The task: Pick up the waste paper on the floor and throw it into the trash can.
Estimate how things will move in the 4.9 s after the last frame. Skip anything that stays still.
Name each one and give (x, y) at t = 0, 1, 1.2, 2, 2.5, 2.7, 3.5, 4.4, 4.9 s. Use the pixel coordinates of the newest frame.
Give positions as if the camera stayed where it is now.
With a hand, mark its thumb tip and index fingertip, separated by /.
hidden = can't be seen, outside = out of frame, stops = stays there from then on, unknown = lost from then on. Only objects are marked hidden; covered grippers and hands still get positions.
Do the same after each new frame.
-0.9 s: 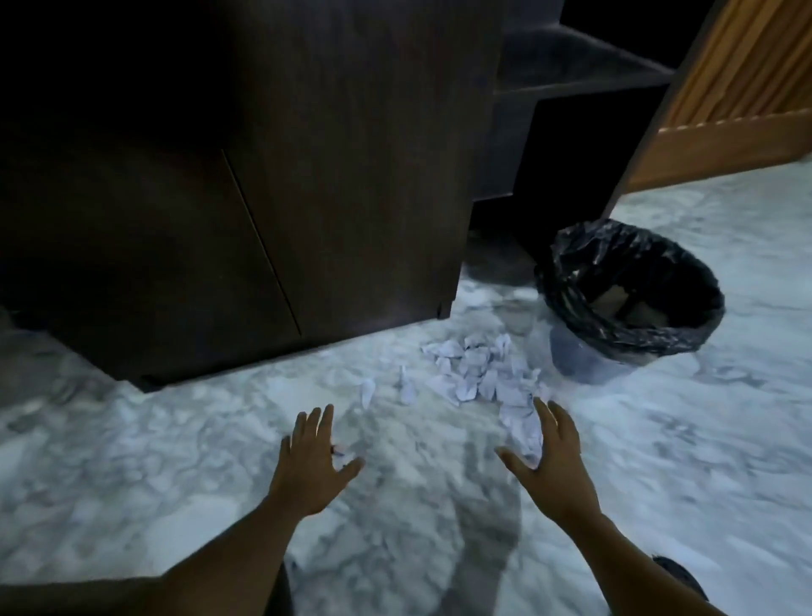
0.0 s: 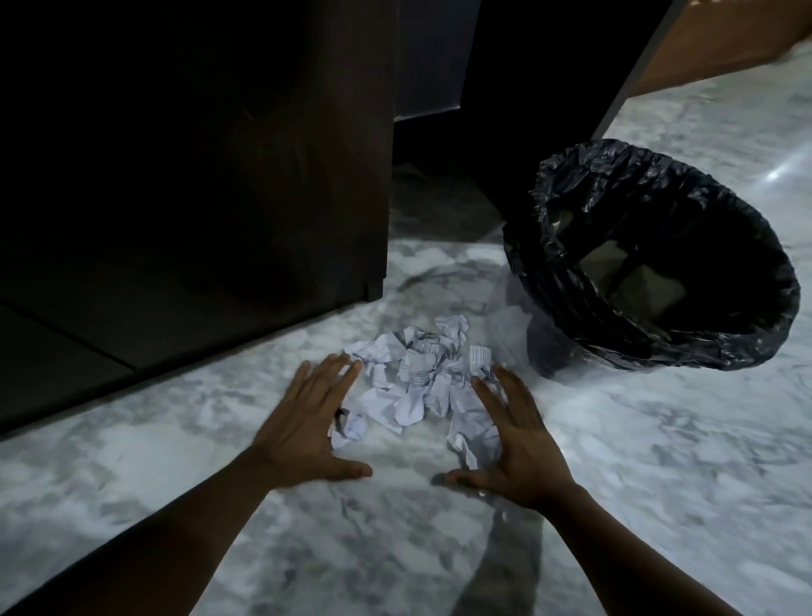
crumpled white paper scraps: (425, 381) (435, 380) (437, 381) (442, 371) (441, 388) (441, 393) (434, 400) (428, 395) (421, 394)
left hand: (374, 470)/(358, 362) (436, 415)/(423, 384) (430, 399)/(432, 371) (435, 398)/(451, 339) (423, 409)/(422, 377) (425, 411)/(424, 385) (426, 405)/(427, 380) (418, 391)/(420, 375) (412, 389)/(417, 372)
right hand: (446, 474)/(478, 372) (438, 429)/(448, 396) (450, 413)/(455, 395) (454, 412)/(452, 377) (462, 478)/(469, 368) (440, 504)/(456, 377) (417, 439)/(443, 360) (431, 404)/(430, 372) (426, 426)/(427, 361)

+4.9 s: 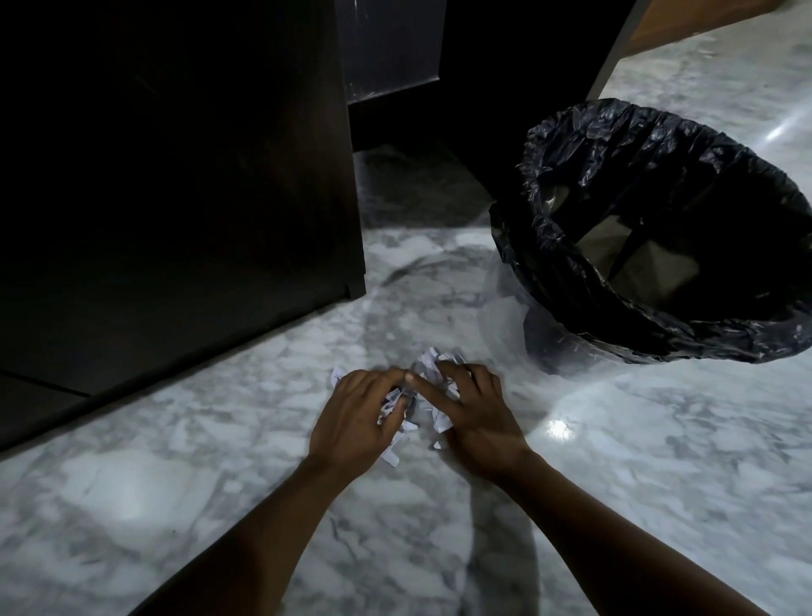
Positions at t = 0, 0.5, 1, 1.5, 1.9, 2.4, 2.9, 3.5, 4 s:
crumpled white paper scraps: (412, 400) (414, 390) (414, 398) (410, 396) (410, 397) (409, 366) outside outside (687, 197)
left hand: (401, 397)/(405, 378) (408, 402)/(408, 382) (423, 416)/(410, 392) (409, 405)/(403, 377) (405, 408)/(392, 378) (396, 364)/(376, 333) (541, 47)/outside outside (755, 52)/(675, 102)
right hand: (420, 433)/(416, 365) (428, 400)/(418, 375) (422, 393)/(427, 359) (428, 390)/(421, 373) (436, 391)/(431, 372) (438, 359)/(440, 335) unknown

